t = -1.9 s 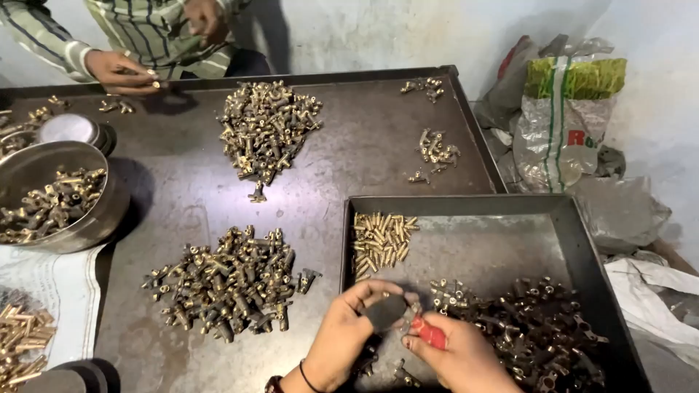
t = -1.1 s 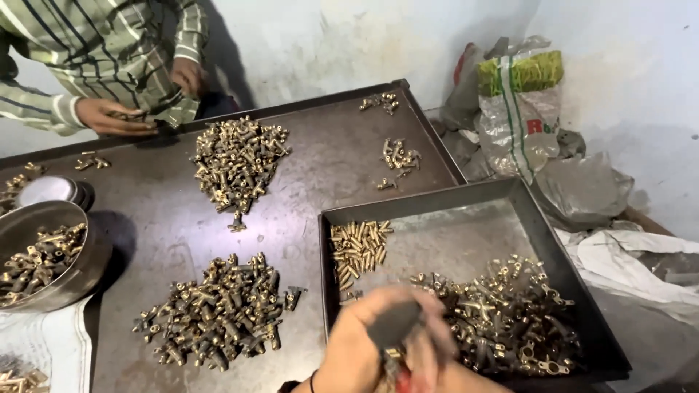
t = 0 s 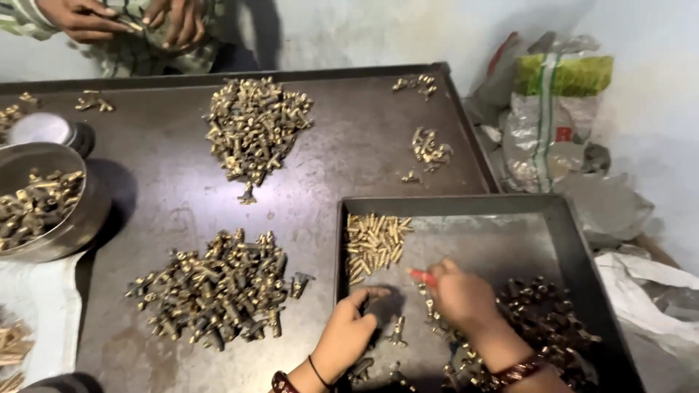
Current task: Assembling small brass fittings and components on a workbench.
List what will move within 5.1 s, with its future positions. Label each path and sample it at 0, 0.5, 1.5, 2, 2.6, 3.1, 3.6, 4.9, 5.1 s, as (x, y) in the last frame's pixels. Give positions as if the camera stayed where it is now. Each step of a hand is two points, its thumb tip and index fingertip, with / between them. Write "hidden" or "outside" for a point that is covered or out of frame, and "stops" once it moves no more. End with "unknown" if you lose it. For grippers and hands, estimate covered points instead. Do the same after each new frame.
red-handled hand tool: (425, 278) (432, 307) (416, 360) (479, 277) (439, 316) (414, 342) (427, 357) (444, 281) (438, 305)
small brass tee fitting: hidden (379, 293) (390, 336) hidden hidden hidden hidden hidden hidden
small brass tee fitting: hidden hidden hidden hidden (404, 305) (385, 332) (404, 351) hidden hidden
left hand: (380, 314)/(390, 297) (361, 293)/(375, 285) (400, 292)/(418, 283) (351, 354)/(363, 340) (391, 293)/(409, 301) (396, 336)/(402, 328) (418, 300)/(443, 309) (374, 317)/(381, 295) (377, 310)/(388, 293)
right hand: (430, 283)/(435, 281) (411, 315)/(423, 296) (398, 370)/(390, 356) (476, 290)/(474, 277) (425, 313)/(432, 295) (400, 350)/(405, 335) (410, 352)/(413, 354) (436, 294)/(444, 281) (414, 318)/(417, 296)

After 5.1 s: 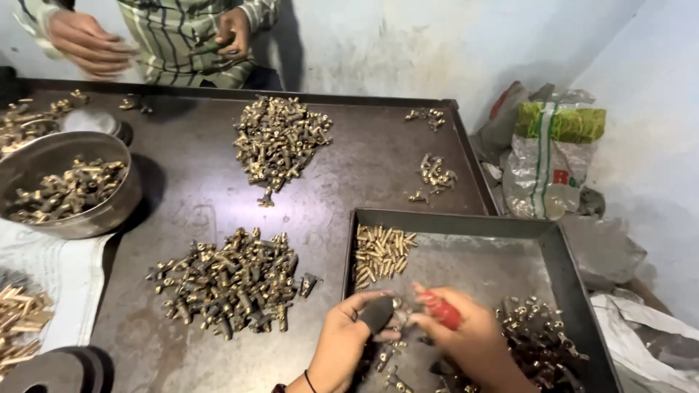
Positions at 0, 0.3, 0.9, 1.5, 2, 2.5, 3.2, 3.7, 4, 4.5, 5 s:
red-handled hand tool: (439, 309) (428, 333) (402, 357) (429, 300) (416, 302) (430, 314) (418, 340) (407, 350) (423, 335) (438, 321) (430, 315)
left hand: (383, 309)/(393, 296) (389, 311)/(399, 291) (403, 275)/(423, 271) (362, 312)/(373, 304) (357, 306)/(371, 293) (376, 310)/(390, 303) (382, 301)/(396, 286) (408, 286)/(418, 263) (405, 295)/(416, 287) (354, 374)/(365, 355) (383, 303)/(397, 302)
right hand: (417, 319)/(420, 300) (412, 344)/(420, 335) (387, 369)/(389, 365) (430, 309)/(426, 291) (433, 312)/(436, 308) (415, 315)/(421, 302) (404, 346)/(413, 332) (392, 354)/(393, 344) (403, 359)/(408, 353) (440, 321)/(443, 316) (413, 326)/(418, 309)

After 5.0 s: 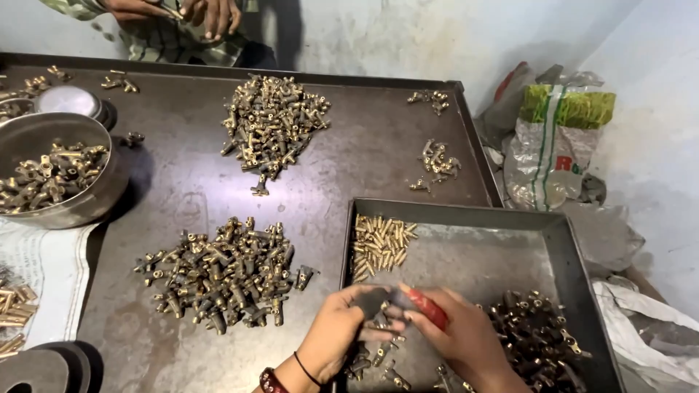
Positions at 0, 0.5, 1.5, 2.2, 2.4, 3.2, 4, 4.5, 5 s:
red-handled hand tool: (427, 308) (394, 347) (445, 302) (449, 303) (428, 327) hidden (429, 284) (427, 297) (421, 328)
small brass tee fitting: (388, 306) (369, 322) hidden hidden hidden hidden hidden hidden hidden
small brass tee fitting: hidden hidden hidden (401, 297) (398, 300) (394, 378) hidden hidden hidden
small brass tee fitting: hidden hidden hidden hidden hidden hidden hidden (385, 286) (391, 308)
left hand: (378, 296)/(392, 294) (360, 271)/(372, 300) (352, 289)/(371, 287) (379, 299)/(390, 285) (379, 300)/(391, 291) (428, 338)/(454, 342) (386, 339)/(387, 327) (364, 287)/(377, 280) (376, 308)/(390, 299)
right hand: (409, 319)/(414, 301) (384, 343)/(390, 324) (429, 329)/(425, 312) (426, 313)/(428, 302) (414, 340)/(419, 332) (402, 332)/(407, 328) (427, 293)/(428, 276) (405, 305)/(411, 280) (411, 340)/(415, 322)

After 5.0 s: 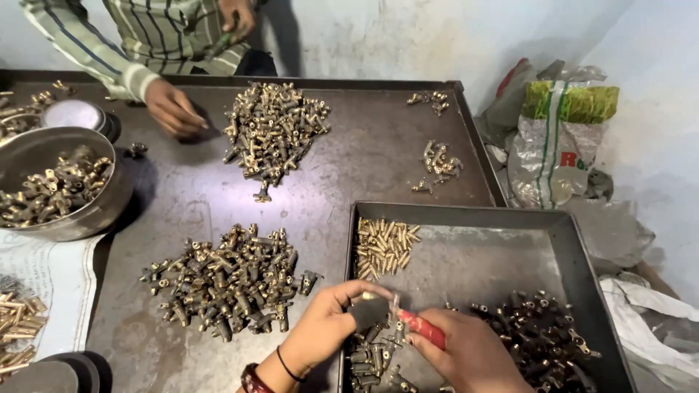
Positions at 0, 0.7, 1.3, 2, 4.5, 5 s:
red-handled hand tool: (424, 329) (406, 339) (439, 303) (421, 334) hidden outside
small brass tee fitting: (392, 309) (397, 326) hidden hidden hidden hidden
left hand: (377, 309)/(391, 301) (400, 276)/(413, 266) (368, 320)/(377, 301) (363, 297)/(376, 284) (374, 268)/(369, 266) (397, 273)/(408, 259)
right hand: (414, 341)/(417, 322) (398, 336)/(394, 313) (435, 311)/(438, 299) (407, 346)/(413, 340) unknown

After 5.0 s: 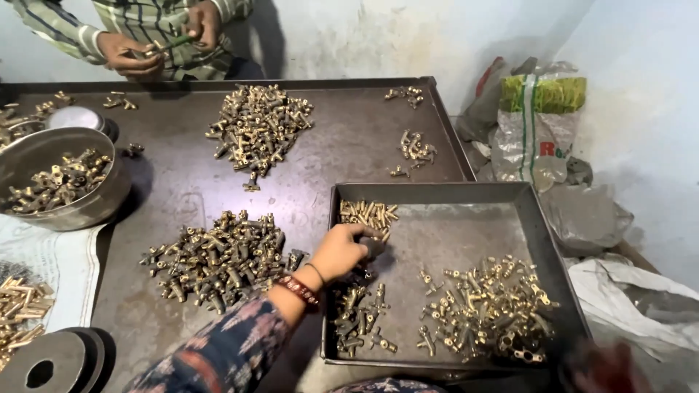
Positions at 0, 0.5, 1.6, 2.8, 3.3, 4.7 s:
red-handled hand tool: (598, 369) (389, 333) (396, 274) (387, 245) (373, 284) (437, 270)
left hand: (367, 251)/(377, 239) (352, 316)/(352, 321) (338, 295)/(345, 276) (285, 281)/(295, 258) (341, 294)/(352, 273) (339, 288)/(346, 273)
right hand: (609, 367)/(613, 339) (382, 333)/(373, 308) (376, 281)/(380, 282) (389, 250)/(387, 242) (363, 287)/(367, 273) (417, 278)/(416, 277)

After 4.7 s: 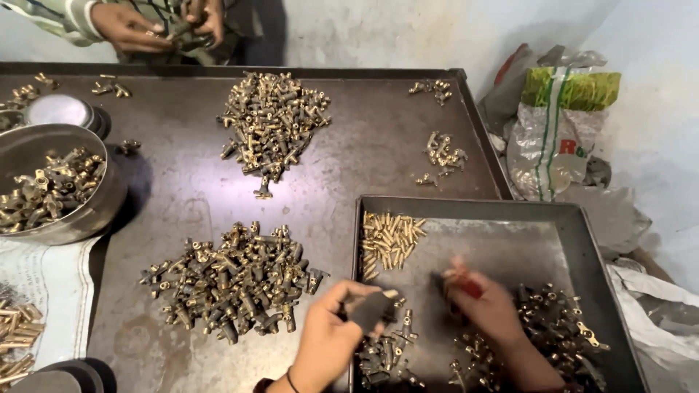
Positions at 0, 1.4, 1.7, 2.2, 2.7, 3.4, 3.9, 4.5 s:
red-handled hand tool: (469, 284) (438, 300) (424, 256) (400, 262) (391, 272) (453, 302) (445, 336) (454, 279)
dark brass fitting with blue end: hidden hidden hidden hidden hidden (410, 288) (399, 320) (419, 271)
small brass pin: hidden hidden hidden hidden hidden (410, 294) (391, 323) (364, 290)
left hand: (372, 314)/(379, 296) (281, 265)/(279, 248) (306, 255)/(304, 238) (365, 291)/(379, 273) (358, 289)/(375, 266) (389, 295)/(398, 294) (370, 323)/(382, 319) (355, 304)/(362, 290)
right hand: (446, 292)/(444, 290) (424, 308)/(424, 299) (424, 266)/(421, 254) (403, 266)/(398, 255) (400, 279)/(391, 267) (426, 302)/(431, 283) (409, 341)/(412, 322) (435, 282)/(434, 276)

